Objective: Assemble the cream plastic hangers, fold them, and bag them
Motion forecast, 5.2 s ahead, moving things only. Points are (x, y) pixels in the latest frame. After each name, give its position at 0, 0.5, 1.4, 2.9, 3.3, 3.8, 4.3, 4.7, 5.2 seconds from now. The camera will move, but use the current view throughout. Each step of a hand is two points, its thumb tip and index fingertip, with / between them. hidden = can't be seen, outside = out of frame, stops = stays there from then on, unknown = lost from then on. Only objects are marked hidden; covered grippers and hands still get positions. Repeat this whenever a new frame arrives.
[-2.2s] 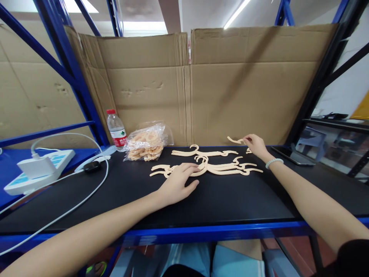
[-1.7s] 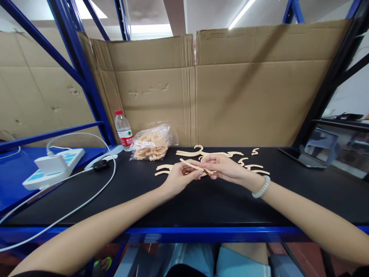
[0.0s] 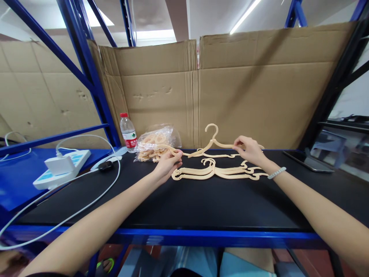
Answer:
cream folding plastic hanger: (213, 141) (216, 142) (216, 143) (214, 137) (220, 138) (212, 158) (213, 179) stops
left hand: (185, 153)/(181, 154) (185, 154)/(181, 155) (182, 154)/(179, 156) (177, 151)/(176, 151) (168, 146)/(166, 145) (187, 172)/(188, 173) (182, 182)/(186, 184) (188, 181)/(188, 178) (191, 177)/(191, 176)
right hand: (233, 147)/(236, 148) (232, 149)/(235, 149) (233, 148)/(235, 149) (232, 151)/(232, 152) (238, 153)/(239, 152) (237, 169)/(237, 169) (243, 184)/(244, 180) (245, 150)/(244, 151) (256, 156)/(252, 156)

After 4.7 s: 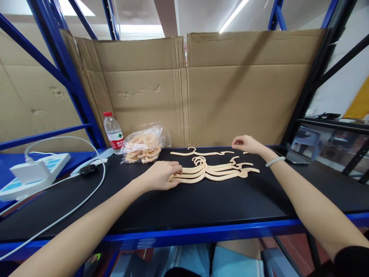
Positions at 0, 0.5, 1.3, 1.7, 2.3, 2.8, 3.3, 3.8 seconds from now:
cream folding plastic hanger: (194, 153) (194, 153) (194, 153) (194, 153) (195, 152) (201, 139) (207, 140) (207, 141)
cream hanger end piece: (245, 152) (245, 152) (180, 156) (166, 154) (164, 148) (153, 144) (159, 141) (163, 143)
left hand: (178, 181)/(178, 178) (181, 177)/(181, 175) (196, 168)/(196, 164) (186, 160)/(183, 163) (183, 159)/(180, 159) (170, 150)/(167, 152) (172, 152)/(169, 154) (174, 155)/(172, 156)
right hand: (233, 147)/(233, 149) (243, 153)/(241, 153) (197, 161)/(198, 159) (213, 150)/(210, 151) (216, 154)/(215, 155) (223, 148)/(224, 146) stops

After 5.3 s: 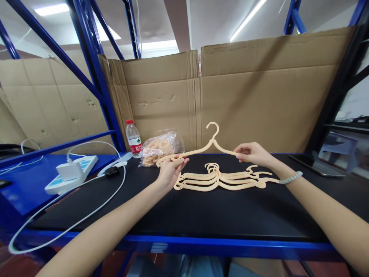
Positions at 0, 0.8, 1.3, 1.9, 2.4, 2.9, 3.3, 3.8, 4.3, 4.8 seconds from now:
cream folding plastic hanger: (219, 184) (219, 184) (219, 184) (219, 184) (220, 180) (218, 170) stops
cream folding plastic hanger: (213, 141) (215, 155) (223, 190) (223, 189) (220, 185) (218, 173) stops
cream folding plastic hanger: (218, 178) (218, 178) (218, 178) (218, 178) (219, 176) (217, 167) stops
cream folding plastic hanger: (217, 172) (217, 172) (217, 172) (217, 172) (218, 172) (216, 165) stops
cream hanger end piece: (167, 158) hidden hidden hidden (165, 192) (171, 174) hidden hidden hidden hidden
left hand: (184, 160)/(180, 156) (194, 171)/(196, 170) (193, 191)/(195, 191) (198, 193)/(200, 187) (206, 195)/(211, 182) (199, 178)/(204, 170) (195, 180)/(197, 176) (195, 180)/(197, 178) (196, 179)/(197, 180) (187, 173)/(196, 172)
right hand: (236, 157)/(235, 156) (243, 171)/(242, 168) (264, 192)/(257, 188) (247, 178)/(245, 175) (242, 197)/(228, 171) (234, 180)/(228, 164) (251, 170)/(247, 167) (255, 180)/(251, 175) (255, 184)/(250, 178) (257, 175)/(254, 173)

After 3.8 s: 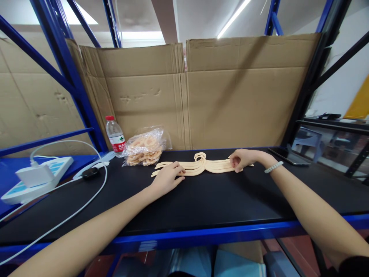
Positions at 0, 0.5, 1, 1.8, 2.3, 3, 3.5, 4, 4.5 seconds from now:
cream folding plastic hanger: (205, 169) (205, 170) (205, 168) (202, 161) (196, 154) (195, 152) (203, 161) (197, 174) (198, 175)
left hand: (183, 177)/(184, 175) (183, 176)/(184, 176) (174, 171)/(183, 169) (180, 163)/(179, 164) (177, 161)/(181, 156) (176, 159)/(181, 158) (179, 159)/(175, 150) (190, 168)/(187, 164) (191, 169)/(189, 165)
right hand: (239, 172)/(236, 169) (239, 176)/(235, 171) (240, 168)/(238, 167) (233, 162)/(233, 161) (224, 150)/(221, 151) (220, 148)/(219, 149) (219, 153)/(215, 150) (198, 165)/(197, 161) (197, 168)/(196, 162)

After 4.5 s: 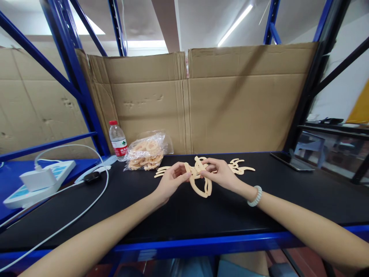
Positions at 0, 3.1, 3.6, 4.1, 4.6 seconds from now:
cream folding plastic hanger: (200, 181) (198, 196) stops
left hand: (193, 174)/(191, 170) (189, 180)/(186, 179) (179, 176)/(182, 174) stops
right hand: (199, 173)/(198, 167) (326, 156)/(320, 158) (238, 160)/(235, 160) (215, 174)/(219, 175) (217, 175)/(219, 176)

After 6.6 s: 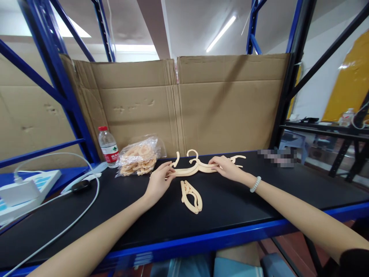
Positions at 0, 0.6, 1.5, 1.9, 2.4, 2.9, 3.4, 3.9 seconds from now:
cream folding plastic hanger: (197, 164) (197, 162) (192, 158) (195, 161) (193, 172) (195, 173) (195, 178) (204, 191)
left hand: (174, 174)/(175, 174) (173, 176)/(177, 167) (172, 170)/(171, 162) (172, 166)/(171, 162) (183, 170)/(180, 164) (185, 172)/(182, 167) (186, 171)/(182, 167) (193, 177)/(192, 171)
right hand: (213, 166)/(210, 167) (212, 165)/(209, 166) (219, 155)/(215, 157) (217, 159)/(214, 151) (202, 168)/(202, 162) (200, 170)/(203, 168) (198, 178)/(200, 172) (196, 178)/(195, 169)

